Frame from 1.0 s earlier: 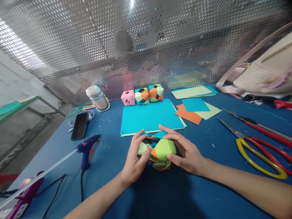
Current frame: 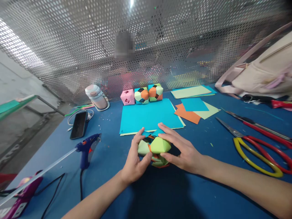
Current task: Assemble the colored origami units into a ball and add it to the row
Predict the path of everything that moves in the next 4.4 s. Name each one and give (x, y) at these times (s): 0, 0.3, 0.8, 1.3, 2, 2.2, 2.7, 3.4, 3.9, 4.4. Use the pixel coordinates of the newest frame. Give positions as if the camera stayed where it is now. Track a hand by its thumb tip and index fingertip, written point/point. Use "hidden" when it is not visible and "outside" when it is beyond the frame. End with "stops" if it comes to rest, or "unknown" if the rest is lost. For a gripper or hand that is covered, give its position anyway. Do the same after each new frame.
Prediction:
partly assembled multicolored origami ball: (154, 150) (155, 150) (154, 150) (154, 150) (154, 150) (154, 149) (156, 152) (151, 148) (149, 146) (142, 143)
blue and orange origami unit: hidden hidden hidden hidden hidden hidden hidden (163, 138) (162, 138) (155, 141)
left hand: (150, 152)/(147, 137) (149, 150)/(147, 133) (149, 151)/(149, 134) (150, 152)/(150, 135) (153, 154)/(151, 135) (156, 155)/(152, 133) (161, 161)/(161, 138) (156, 155)/(155, 139) (153, 153)/(153, 138) (145, 147)/(141, 134)
right hand: (162, 154)/(157, 135) (161, 155)/(157, 137) (161, 157)/(157, 140) (160, 158)/(154, 138) (159, 157)/(152, 133) (158, 158)/(154, 132) (167, 156)/(151, 125) (166, 136)/(162, 118) (167, 147)/(158, 131) (154, 149)/(148, 129)

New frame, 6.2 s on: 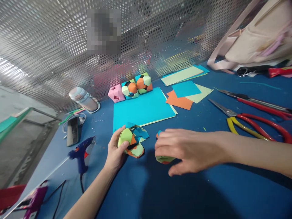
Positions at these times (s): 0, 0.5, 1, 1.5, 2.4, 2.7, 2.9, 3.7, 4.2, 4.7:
partly assembled multicolored origami ball: (130, 141) (130, 142) (130, 142) (130, 143) (130, 144) (130, 144) (130, 145) (127, 147) (125, 145) (125, 138)
orange and green origami unit: (164, 158) (153, 151) (142, 147) (144, 145) (139, 146) (138, 146) (139, 145) (133, 145) (131, 137) (129, 129)
right hand: (167, 172)/(165, 162) (161, 149)/(159, 157) (144, 145)/(146, 145) (143, 142)/(140, 142) (139, 148)/(138, 138) (138, 146)/(138, 138) (138, 145)/(138, 138) (138, 148)/(125, 142) (133, 143)/(125, 133) (127, 135)/(125, 127)

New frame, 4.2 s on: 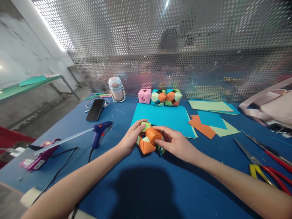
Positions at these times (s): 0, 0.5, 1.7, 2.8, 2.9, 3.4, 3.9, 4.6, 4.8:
partly assembled multicolored origami ball: (146, 139) (147, 133) stops
orange and green origami unit: (154, 135) (153, 128) (152, 126) (152, 127) (152, 127) (153, 128) (153, 128) (152, 129) (151, 130)
right hand: (155, 141)/(150, 129) (151, 131)/(149, 124) (153, 125)/(152, 122) (153, 128)/(152, 122) (154, 128)/(152, 122) (155, 128)/(152, 122) (155, 129)/(152, 122) (155, 131)/(147, 123) (155, 132)/(147, 124)

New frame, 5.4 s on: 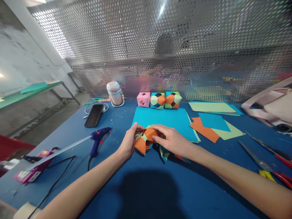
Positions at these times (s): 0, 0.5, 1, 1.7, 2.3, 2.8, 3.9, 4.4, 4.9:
left hand: (139, 122)/(145, 130) (147, 145)/(149, 130) (151, 143)/(148, 132) (144, 139)/(145, 136) (144, 140)/(146, 135) (146, 141)/(146, 136) (147, 138)/(148, 133) (147, 135)/(148, 133) (140, 131)/(147, 132)
right hand: (153, 136)/(146, 130) (156, 137)/(150, 132) (153, 145)/(146, 131) (154, 135)/(151, 128) (155, 137)/(152, 130) (155, 138)/(152, 130) (153, 138)/(148, 126) (160, 144)/(149, 126) (158, 147)/(148, 127)

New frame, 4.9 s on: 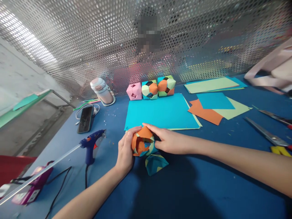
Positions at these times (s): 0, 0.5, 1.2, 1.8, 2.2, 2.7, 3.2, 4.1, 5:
partly assembled multicolored origami ball: (143, 142) (143, 143) (141, 144) (141, 146) (142, 146) (142, 150) stops
orange and green origami unit: (145, 133) (146, 133) (143, 134) (143, 134) (142, 136) (144, 139) (145, 137) stops
left hand: (132, 131)/(141, 130) (140, 135)/(142, 126) (137, 137)/(141, 129) (138, 138)/(141, 130) (138, 138)/(141, 129) (141, 141)/(145, 131) stops
right hand: (155, 143)/(141, 124) (153, 144)/(141, 124) (161, 136)/(151, 131) (147, 163)/(145, 158) (151, 155)/(145, 136) (154, 157)/(147, 147) (143, 168)/(148, 164) (149, 161)/(148, 165) (148, 154)/(144, 157)

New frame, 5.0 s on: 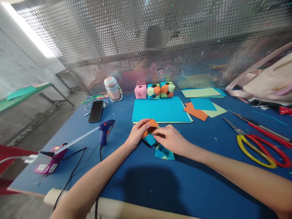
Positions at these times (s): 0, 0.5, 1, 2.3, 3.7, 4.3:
blue and orange origami unit: (177, 130) (177, 130) (177, 130) hidden (172, 126) hidden
left hand: (150, 124)/(152, 120) (150, 124)/(152, 120) (150, 122)/(151, 118) (148, 124)/(148, 120) (145, 120)/(153, 121) (146, 122)/(154, 123)
right hand: (154, 135)/(151, 138) (154, 139)/(149, 134) (151, 136)/(146, 130) (161, 139)/(157, 130) (161, 129)/(157, 121) (158, 142)/(153, 128)

